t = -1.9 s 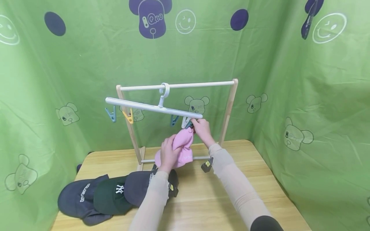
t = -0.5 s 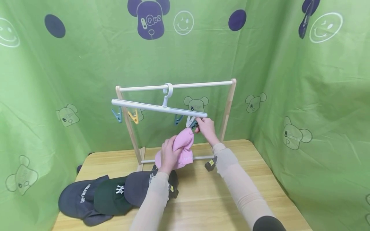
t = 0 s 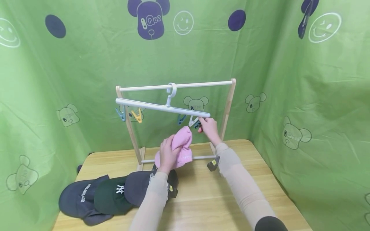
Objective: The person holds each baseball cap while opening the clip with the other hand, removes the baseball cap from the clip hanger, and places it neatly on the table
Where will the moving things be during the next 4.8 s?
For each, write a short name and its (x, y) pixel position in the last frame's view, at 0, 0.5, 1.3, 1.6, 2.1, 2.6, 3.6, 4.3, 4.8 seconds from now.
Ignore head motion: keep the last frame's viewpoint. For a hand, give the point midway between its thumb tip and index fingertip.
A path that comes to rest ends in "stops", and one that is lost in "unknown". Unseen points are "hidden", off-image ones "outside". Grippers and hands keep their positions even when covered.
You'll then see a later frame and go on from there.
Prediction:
pink baseball cap: (179, 148) (178, 149) (177, 151) (176, 151) (176, 154) (176, 157) (176, 163) (178, 168) (179, 171)
white clip hanger with colored clips: (166, 108) (170, 108) (174, 107) stops
left hand: (188, 140) (187, 141) (186, 142) (185, 143) (185, 145) (187, 148) (189, 153) (190, 157) (192, 159)
right hand: (207, 120) (212, 119) (218, 117) stops

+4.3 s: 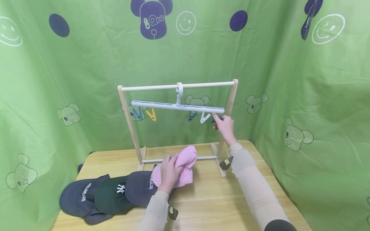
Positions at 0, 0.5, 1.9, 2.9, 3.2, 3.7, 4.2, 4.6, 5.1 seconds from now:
pink baseball cap: (179, 168) (180, 171) (181, 176) (182, 178) (182, 179) stops
left hand: (192, 158) (194, 160) (198, 165) (199, 168) (200, 169) (200, 171) (202, 172) stops

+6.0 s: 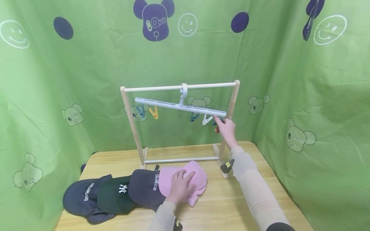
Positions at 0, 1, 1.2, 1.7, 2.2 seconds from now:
left hand: (203, 177) (201, 175) (201, 174) (199, 173) (196, 171)

